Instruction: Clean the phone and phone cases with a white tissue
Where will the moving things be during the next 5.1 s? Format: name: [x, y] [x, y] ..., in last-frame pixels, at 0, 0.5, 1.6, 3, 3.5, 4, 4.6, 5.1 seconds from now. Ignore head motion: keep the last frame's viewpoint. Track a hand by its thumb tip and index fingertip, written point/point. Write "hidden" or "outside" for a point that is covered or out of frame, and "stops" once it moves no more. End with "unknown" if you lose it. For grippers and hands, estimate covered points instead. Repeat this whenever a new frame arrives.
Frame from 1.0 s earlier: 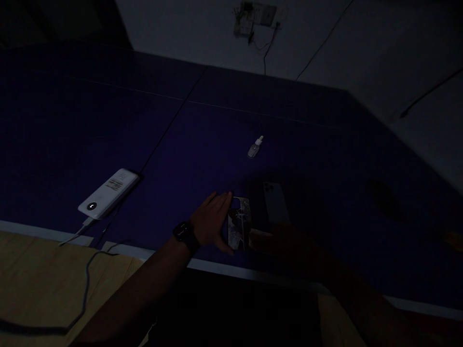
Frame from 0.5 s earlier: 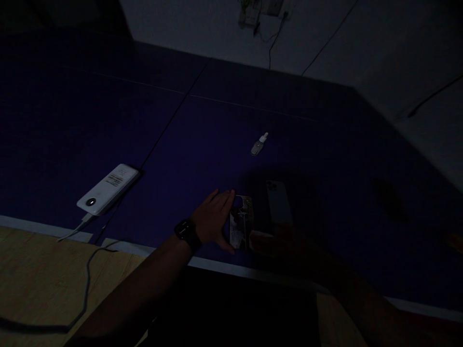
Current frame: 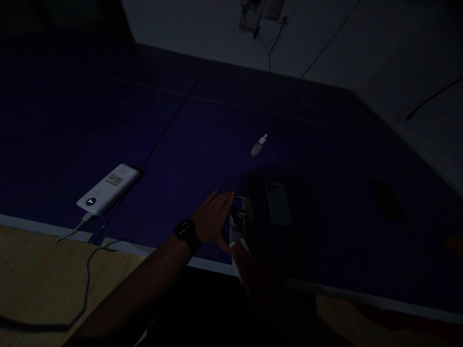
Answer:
white tissue: [239, 251] [235, 244] [235, 247] [248, 255] [245, 202] [251, 246] [251, 243] [251, 240]
right hand: [246, 267]/[231, 248] [240, 258]/[228, 238] [239, 261]/[230, 242] [253, 275]/[240, 246] [245, 214]/[242, 198] [266, 266]/[243, 244] [264, 251]/[240, 252] [266, 250]/[240, 250]

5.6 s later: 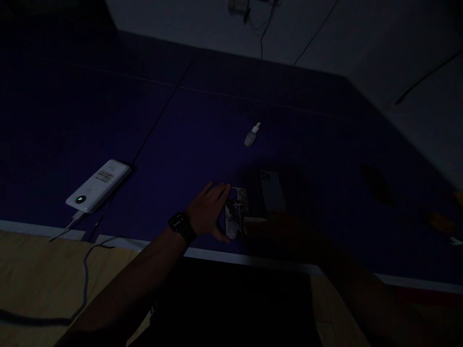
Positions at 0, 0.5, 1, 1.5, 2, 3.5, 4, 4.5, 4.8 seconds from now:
white tissue: [253, 223] [234, 236] [239, 232] [240, 238] [243, 220] [248, 233] [247, 233] [245, 234] [242, 211]
right hand: [268, 235]/[242, 235] [240, 253]/[225, 233] [244, 246]/[233, 225] [247, 255]/[233, 233] [248, 240]/[239, 216] [249, 244]/[240, 222] [251, 248]/[241, 224] [250, 248]/[240, 226] [251, 231]/[237, 211]

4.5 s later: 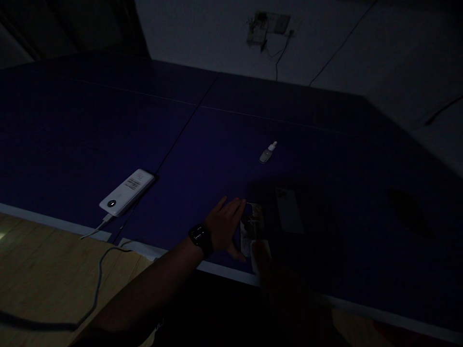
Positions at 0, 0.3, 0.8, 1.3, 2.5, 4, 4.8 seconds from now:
white tissue: [260, 253] [257, 228] [256, 206] [247, 244] [256, 228] [241, 240] [224, 223]
patterned phone case: [252, 229] [251, 229] [251, 229] [252, 228] [244, 234] stops
left hand: [247, 259]/[246, 202] [247, 260]/[247, 203] [247, 260]/[246, 201] [247, 260]/[246, 201] [232, 251]/[228, 217] [234, 248]/[225, 221] [223, 237]/[222, 221]
right hand: [264, 269]/[254, 243] [266, 250]/[252, 227] [262, 223]/[251, 209] [256, 267]/[244, 245] [269, 246]/[252, 227] [247, 256]/[237, 234] [226, 245]/[219, 226]

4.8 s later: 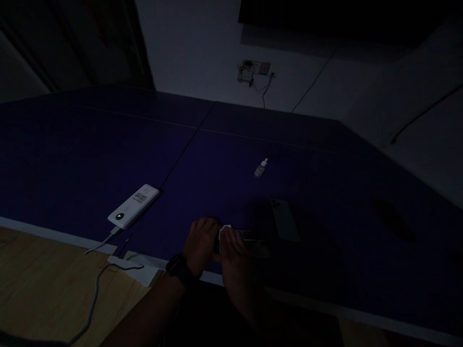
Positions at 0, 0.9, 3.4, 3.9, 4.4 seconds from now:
white tissue: [225, 234] [280, 259] hidden [318, 203] [318, 204]
patterned phone case: [242, 242] hidden [232, 204] stops
right hand: [228, 256]/[220, 237] [293, 261]/[275, 252] unknown

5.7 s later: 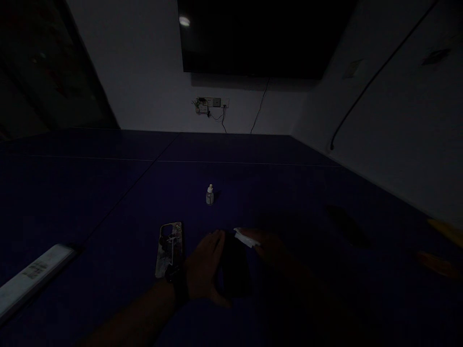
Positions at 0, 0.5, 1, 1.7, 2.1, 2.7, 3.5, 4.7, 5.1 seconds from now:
white tissue: [246, 239] [240, 242] [246, 251] [245, 250] [243, 248] [237, 243] [240, 241] [245, 246] [246, 247]
left hand: [231, 313]/[226, 234] [232, 303]/[224, 231] [231, 302]/[224, 231] [231, 305]/[225, 232] [232, 305]/[226, 232] stops
right hand: [253, 246]/[239, 233] [249, 252]/[234, 242] [248, 258]/[233, 246] [247, 256]/[233, 248] [248, 255]/[234, 246] [245, 252]/[231, 242] [252, 246]/[236, 242] [249, 250]/[238, 247] [250, 250]/[238, 249]

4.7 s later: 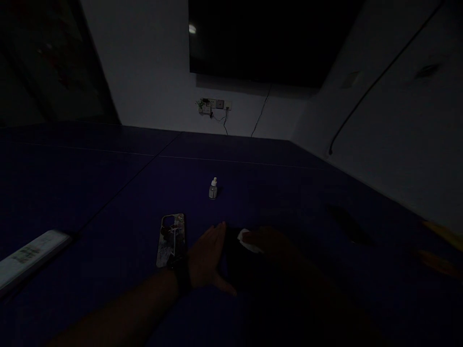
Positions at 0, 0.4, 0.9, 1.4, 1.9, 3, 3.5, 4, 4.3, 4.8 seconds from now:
white tissue: [248, 241] [248, 242] [245, 241] [241, 237] [245, 234] [247, 242] [247, 241] [237, 241] [245, 237] [240, 241]
right hand: [252, 245]/[241, 241] [253, 245]/[241, 243] [252, 245]/[239, 241] [253, 244]/[237, 237] [257, 242]/[240, 234] [256, 247]/[239, 241] [255, 245]/[240, 239] [247, 248]/[231, 240] [253, 244]/[237, 238] [248, 247]/[233, 240]

